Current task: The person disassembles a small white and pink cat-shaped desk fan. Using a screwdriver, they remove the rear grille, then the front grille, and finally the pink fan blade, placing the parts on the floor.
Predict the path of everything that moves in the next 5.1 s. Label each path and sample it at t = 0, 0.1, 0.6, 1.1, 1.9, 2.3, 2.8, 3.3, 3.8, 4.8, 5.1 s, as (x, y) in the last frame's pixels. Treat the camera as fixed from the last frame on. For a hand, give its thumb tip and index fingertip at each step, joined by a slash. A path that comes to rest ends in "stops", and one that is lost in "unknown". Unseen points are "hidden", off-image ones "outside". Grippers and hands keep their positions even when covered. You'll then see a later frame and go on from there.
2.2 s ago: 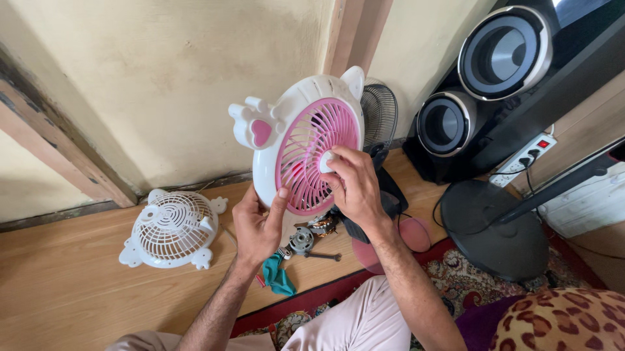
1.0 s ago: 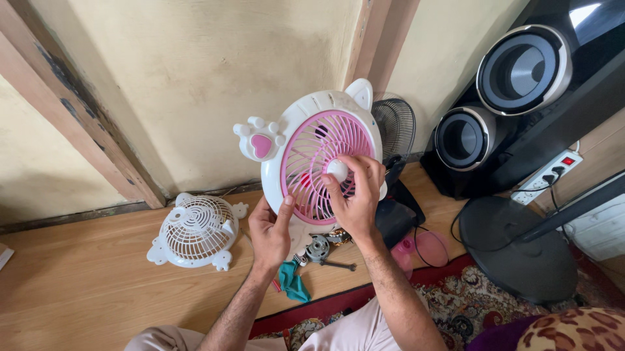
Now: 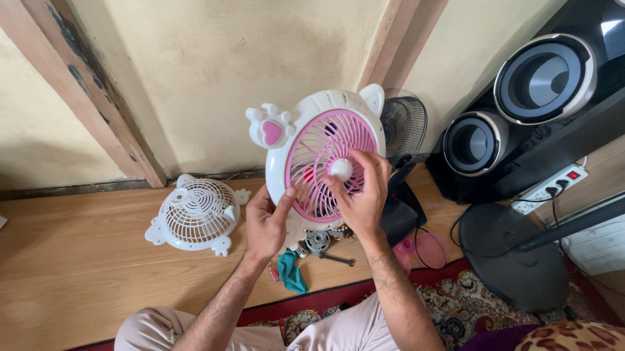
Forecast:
white cat-shaped fan housing with pink grille: (326, 161) (326, 162) (317, 161) (315, 167) (308, 164) (299, 165) (287, 166) (251, 160) (215, 167) (208, 171) (214, 173)
small round white cap: (341, 170) (341, 170) (331, 168) (329, 173) (324, 170) (314, 172) (315, 169) (315, 168) (286, 199) (273, 210) (269, 213)
small metal screw with washer: hidden hidden hidden hidden hidden hidden (300, 172) (265, 164) (230, 170) (222, 174) (226, 175)
left hand: (290, 191)/(293, 188) (291, 192)/(294, 189) (281, 190)/(284, 189) (281, 197)/(284, 194) (276, 194)/(278, 196) (268, 195)/(271, 197) (256, 198)/(260, 198) (223, 193)/(228, 193) (195, 199)/(198, 199) (193, 203)/(195, 205) (199, 204)/(200, 206)
right hand: (323, 178)/(352, 151) (323, 178)/(352, 150) (344, 173)/(351, 156) (313, 184)/(339, 157) (310, 181)/(326, 156) (311, 184)/(316, 159) (308, 181)/(314, 156) (311, 180)/(318, 158) (280, 205)/(288, 193) (257, 226)/(262, 223) (258, 234)/(259, 230)

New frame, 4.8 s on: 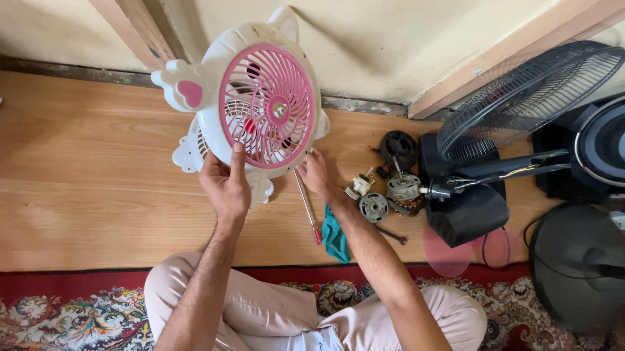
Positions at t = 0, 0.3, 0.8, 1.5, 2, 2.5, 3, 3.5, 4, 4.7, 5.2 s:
white cat-shaped fan housing with pink grille: (262, 102) (269, 106) (269, 106) (319, 103) (364, 100) (395, 106) (450, 147) (455, 149) (409, 139) (375, 122) (360, 119)
long red-handled screwdriver: (308, 206) (308, 206) (308, 206) (387, 165) (485, 201) outside outside (592, 264) outside (605, 201) (577, 220)
small metal screw with washer: (279, 110) (285, 113) (288, 112) (335, 109) (371, 103) (400, 112) (460, 152) (466, 158) (418, 141) (384, 125) (370, 126)
left hand: (239, 146)/(239, 146) (246, 149)/(246, 149) (254, 148)/(254, 149) (284, 149)/(287, 146) (298, 148)/(306, 143) (324, 155)/(333, 154) (380, 173)/(386, 170) (391, 171)/(393, 168) (359, 162)/(359, 158) (333, 160)/(331, 153) (322, 161)/(317, 153)
right hand: (297, 166)/(303, 163) (296, 173)/(298, 169) (301, 165)/(303, 164) (383, 163)/(382, 153) (462, 189)/(459, 185) (576, 177)/(586, 154) (564, 184)/(624, 145) (536, 161)/(562, 143) (494, 149)/(503, 142) (456, 149)/(462, 137) (450, 160)/(455, 148)

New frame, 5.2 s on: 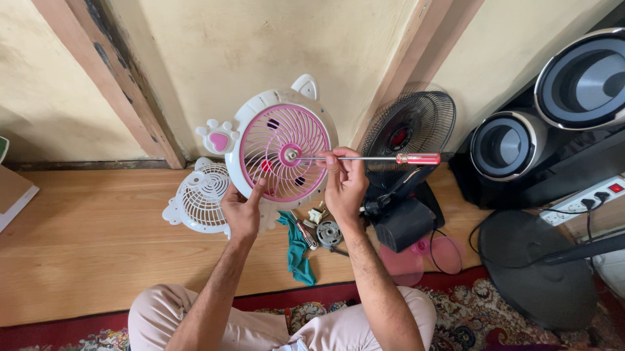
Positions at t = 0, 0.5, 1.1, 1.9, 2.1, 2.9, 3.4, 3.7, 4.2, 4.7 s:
white cat-shaped fan housing with pink grille: (283, 151) (281, 164) (275, 179) (252, 179) (250, 177) (258, 178) (268, 181) stops
long red-handled screwdriver: (369, 158) (345, 155) (330, 167) (307, 165) (305, 165) (310, 166) (307, 170) (305, 174) (296, 178) (294, 173)
small metal screw with washer: (291, 155) (289, 165) (282, 180) (260, 179) (259, 176) (268, 181) stops
left hand: (261, 182)/(259, 179) (263, 188)/(261, 188) (257, 201)/(256, 203) (238, 200)/(236, 203) (238, 199)/(234, 200) (242, 203)/(239, 201) stops
right hand: (330, 158)/(334, 152) (310, 157)/(323, 138) (340, 155)/(338, 153) (325, 144)/(328, 152) (325, 146)/(328, 153) (332, 147)/(338, 138) (318, 169)/(323, 153) (314, 178)/(319, 166) (305, 182)/(304, 173) (306, 175)/(308, 161)

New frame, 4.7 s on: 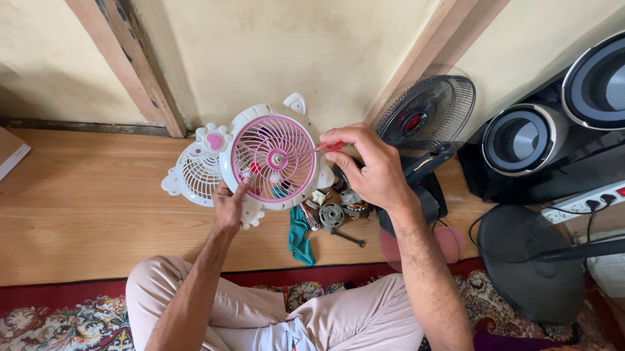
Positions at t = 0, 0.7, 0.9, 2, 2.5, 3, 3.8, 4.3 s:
long red-handled screwdriver: hidden (315, 148) (321, 150) (337, 129) (344, 131) (321, 133) (291, 131) (271, 131)
right hand: (327, 154)/(331, 139) (315, 161)/(315, 145) (317, 158)/(310, 149) (318, 150)/(320, 139) (320, 149)/(335, 133) (333, 138)/(333, 121) (326, 135)/(331, 112) (312, 129)/(322, 108)

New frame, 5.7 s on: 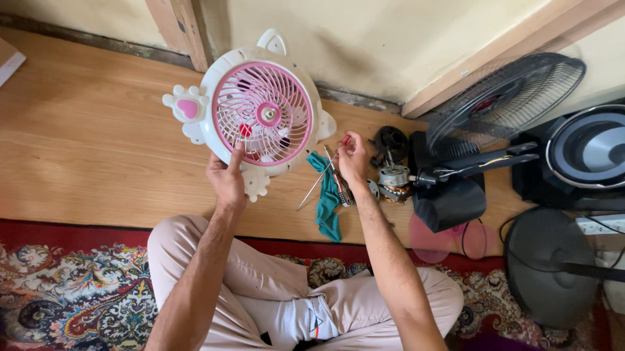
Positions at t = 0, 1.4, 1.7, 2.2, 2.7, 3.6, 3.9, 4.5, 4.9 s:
white cat-shaped fan housing with pink grille: (261, 111) (305, 110) (330, 120) (346, 129) (354, 130) (371, 136) (376, 133) (383, 128) (384, 127)
long red-handled screwdriver: (325, 170) (309, 193) stops
small metal screw with washer: (269, 114) (309, 113) (331, 121) (342, 132) (354, 129) hidden hidden hidden hidden
left hand: (239, 146)/(236, 139) (280, 141)/(279, 138) (301, 148)/(302, 144) (332, 148)/(315, 131) (354, 132)/(351, 124) (301, 121)/(305, 122) (310, 115)/(312, 118) (320, 127)/(315, 126) (319, 132)/(318, 129)
right hand: (340, 145)/(345, 133) (339, 160)/(343, 141) (365, 151)/(361, 136) (378, 158)/(376, 146) (382, 158)/(381, 148) (390, 155)/(391, 147) (392, 152)/(399, 142) stops

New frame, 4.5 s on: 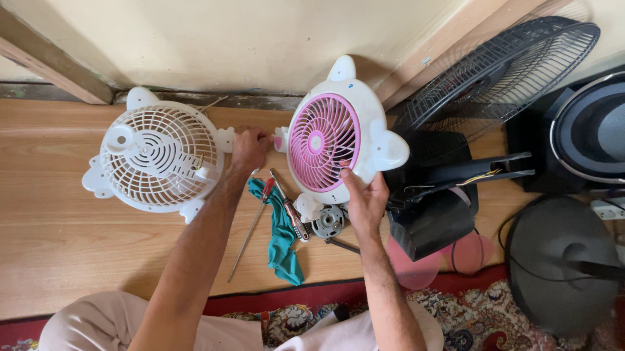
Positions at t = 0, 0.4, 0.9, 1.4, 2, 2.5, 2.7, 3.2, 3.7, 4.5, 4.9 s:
white cat-shaped fan housing with pink grille: (333, 142) (333, 141) (332, 141) (333, 143) (331, 151) (329, 156) (331, 167) (329, 183) (329, 196) (325, 198) (314, 208)
left hand: (272, 138)/(267, 136) (272, 143)/(271, 139) (269, 142)/(269, 138) (264, 151)/(267, 149) (276, 158)/(272, 152) (313, 176)/(306, 157) (311, 187)/(306, 167) (311, 204)/(297, 186) (306, 205)/(292, 189) (299, 233)/(292, 218) (292, 247)/(280, 221)
right hand: (344, 172)/(353, 159) (341, 172)/(351, 156) (338, 172)/(347, 158) (339, 175)/(348, 160) (341, 184)/(350, 166) (354, 198)/(363, 172) (367, 207)/(374, 178) (374, 230)/(380, 193) (377, 251)/(382, 206) (388, 267)/(393, 215) (380, 272)/(383, 221)

